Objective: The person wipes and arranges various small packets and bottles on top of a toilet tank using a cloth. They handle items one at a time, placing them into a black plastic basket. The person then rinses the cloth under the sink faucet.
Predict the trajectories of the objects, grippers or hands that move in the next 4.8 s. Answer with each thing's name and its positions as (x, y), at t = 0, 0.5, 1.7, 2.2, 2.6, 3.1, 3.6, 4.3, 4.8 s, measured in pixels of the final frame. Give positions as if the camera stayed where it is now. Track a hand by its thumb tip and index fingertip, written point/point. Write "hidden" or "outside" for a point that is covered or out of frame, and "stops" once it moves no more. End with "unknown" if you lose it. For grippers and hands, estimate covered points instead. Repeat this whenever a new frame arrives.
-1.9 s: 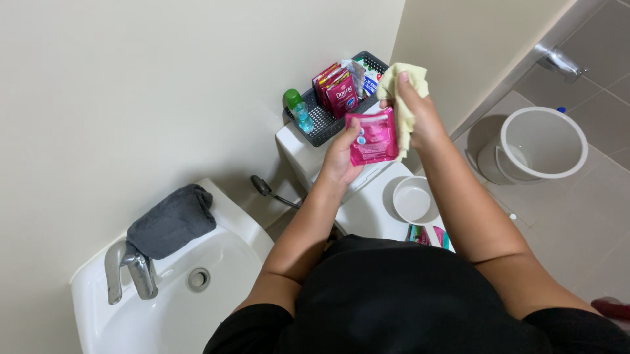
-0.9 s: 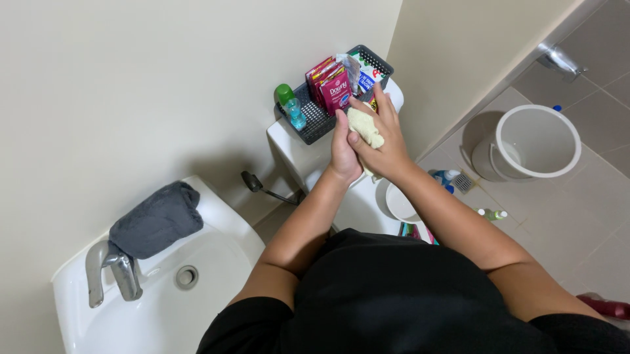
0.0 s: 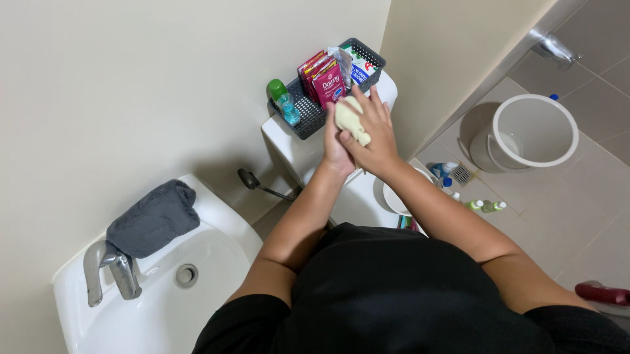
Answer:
pale yellow cloth: (350, 119) (391, 139) (478, 232) (467, 214) (429, 194) (389, 147) (377, 127) stops
pink floral sachet: (374, 159) (377, 172) (453, 254) (436, 242) (389, 201) (352, 147) (339, 105) (343, 119) (327, 104)
left hand: (343, 105)/(368, 102) (406, 162)/(403, 160) (460, 230)/(468, 239) (426, 220)/(439, 232) (366, 186)/(378, 188) (343, 136)/(343, 130) (330, 101)/(335, 96) (351, 129)/(344, 114) (333, 116)/(308, 95)
right hand: (337, 131)/(340, 99) (375, 137)/(384, 144) (465, 227)/(467, 222) (468, 202)/(460, 209) (434, 179)/(424, 190) (387, 136)/(380, 144) (375, 117)/(369, 121) (374, 115)/(368, 124) (378, 118)/(370, 127)

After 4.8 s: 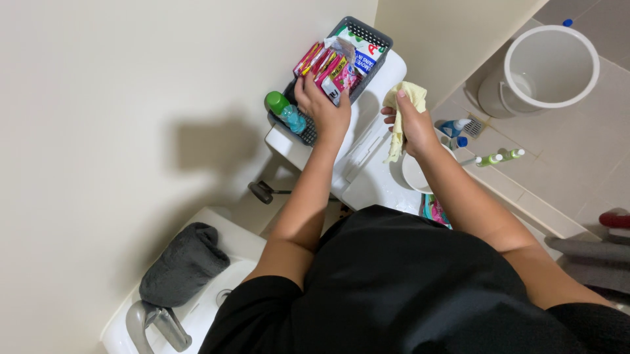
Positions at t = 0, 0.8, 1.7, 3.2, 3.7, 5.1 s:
pale yellow cloth: (405, 104) (408, 109) (408, 110) (495, 205) (479, 237) (479, 216)
pink floral sachet: (337, 80) (344, 75) (346, 72) (413, 10) stops
left hand: (345, 93)/(312, 75) (337, 83)/(309, 76) (335, 79)/(305, 72) (448, 189)/(448, 184) (414, 222)/(412, 224) (451, 207)/(450, 204)
right hand: (402, 89)/(392, 98) (407, 93)/(397, 102) (405, 95)/(395, 103) (517, 195)/(490, 196) (491, 223)/(475, 230) (500, 210)/(479, 210)

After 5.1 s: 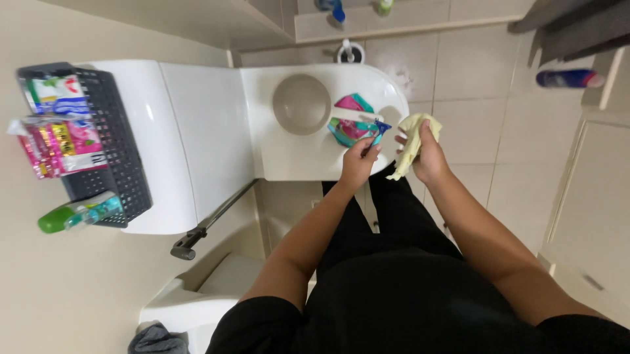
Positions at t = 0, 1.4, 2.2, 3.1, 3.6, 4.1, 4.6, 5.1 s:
pale yellow cloth: (413, 136) (447, 97) (416, 136) (423, 143) (399, 143) (381, 160) (343, 154) (269, 215)
blue disposable razor: (376, 137) (408, 78) (382, 90) (375, 96) (364, 120) (307, 134) (291, 101) (227, 149)
left hand: (379, 148)/(376, 141) (393, 165)/(396, 154) (381, 167)/(375, 163) (388, 148)/(383, 153) (372, 133)/(367, 106) (289, 121)/(285, 113) (305, 123)/(288, 98) (250, 165)/(237, 149)
right hand: (431, 118)/(413, 122) (411, 86)/(406, 95) (363, 145)/(362, 108) (361, 164)/(372, 132) (380, 124)/(364, 125) (345, 167)/(352, 154) (312, 165)/(317, 77) (253, 235)/(209, 199)

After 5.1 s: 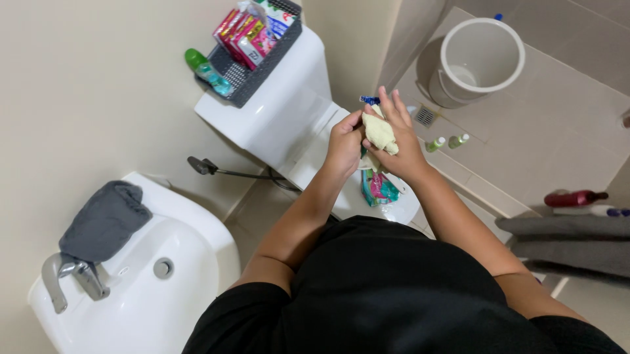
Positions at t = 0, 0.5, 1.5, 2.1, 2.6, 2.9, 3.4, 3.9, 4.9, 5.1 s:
pale yellow cloth: (380, 135) (329, 138) (257, 137) (251, 137) (251, 137) (253, 136) (252, 135) (257, 136) (402, 192) (409, 221)
blue disposable razor: (369, 106) (294, 108) (211, 118) (224, 117) (224, 116) (230, 126) (232, 126) (239, 127) (214, 115) (214, 115)
left hand: (371, 122)/(373, 109) (292, 115)/(286, 102) (206, 118)/(195, 111) (209, 121)/(196, 115) (199, 118)/(205, 124) (203, 127)/(212, 134) (216, 128)/(221, 134) (232, 131)/(233, 133) (362, 193)/(360, 194) (362, 215)/(357, 217)
right hand: (359, 142)/(364, 106) (317, 138)/(322, 104) (239, 137)/(252, 120) (232, 138)/(245, 121) (231, 137)/(244, 122) (233, 136)/(248, 121) (231, 135)/(247, 120) (237, 135)/(251, 123) (405, 180)/(402, 185) (412, 209)/(411, 217)

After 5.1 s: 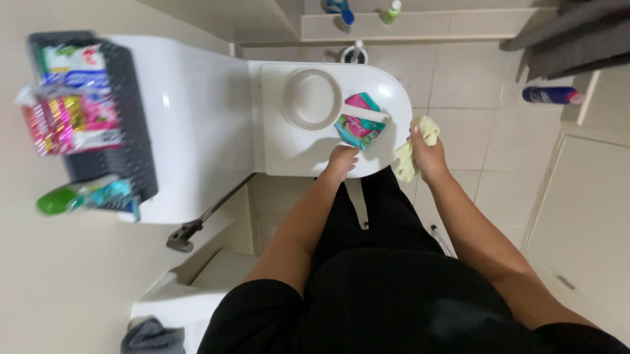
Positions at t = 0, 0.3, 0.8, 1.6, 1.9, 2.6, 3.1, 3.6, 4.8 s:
pale yellow cloth: (417, 140) (423, 143) (411, 145) (355, 110) (326, 138) (473, 83) (372, 149) (470, 137) (380, 180)
teal and pink liner pack: (361, 120) (367, 114) (366, 134) (333, 97) (377, 97) (342, 130) (344, 155) (356, 153) (397, 101)
left hand: (358, 148)/(353, 150) (360, 126)/(354, 133) (352, 135)/(351, 127) (309, 93)/(334, 80) (315, 110)/(337, 79) (270, 143)/(322, 111) (316, 141)/(363, 116) (331, 149)/(325, 132) (366, 141)/(380, 120)
right hand: (416, 126)/(415, 131) (418, 130)/(420, 137) (407, 133)/(412, 137) (346, 120)/(364, 69) (307, 161)/(299, 110) (484, 98)/(482, 41) (343, 156)/(374, 108) (407, 168)/(427, 100) (352, 186)/(359, 143)

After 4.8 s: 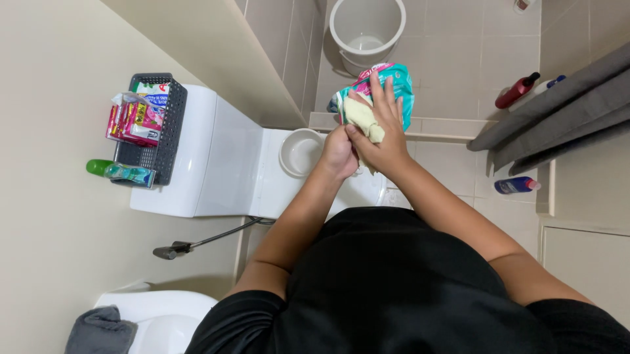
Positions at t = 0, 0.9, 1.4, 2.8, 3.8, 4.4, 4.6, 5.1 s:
pale yellow cloth: (363, 121) (364, 118) (416, 81) (390, 105) (353, 126) (343, 141) (332, 151) (321, 157)
teal and pink liner pack: (382, 98) (387, 109) (372, 129) (349, 130) (295, 114) (254, 138) (262, 138) (263, 144)
left hand: (362, 121)/(371, 109) (359, 124)/(371, 114) (362, 130)/(375, 117) (345, 141)/(343, 120) (265, 142)/(265, 134) (239, 152)/(239, 141) (247, 152)/(245, 138) (239, 165)/(228, 147)
right hand: (346, 125)/(349, 90) (348, 128)/(350, 97) (409, 75)/(412, 73) (377, 104)/(374, 85) (332, 139)/(340, 122) (326, 125)/(318, 102) (326, 104)/(295, 124) (296, 141)/(291, 133)

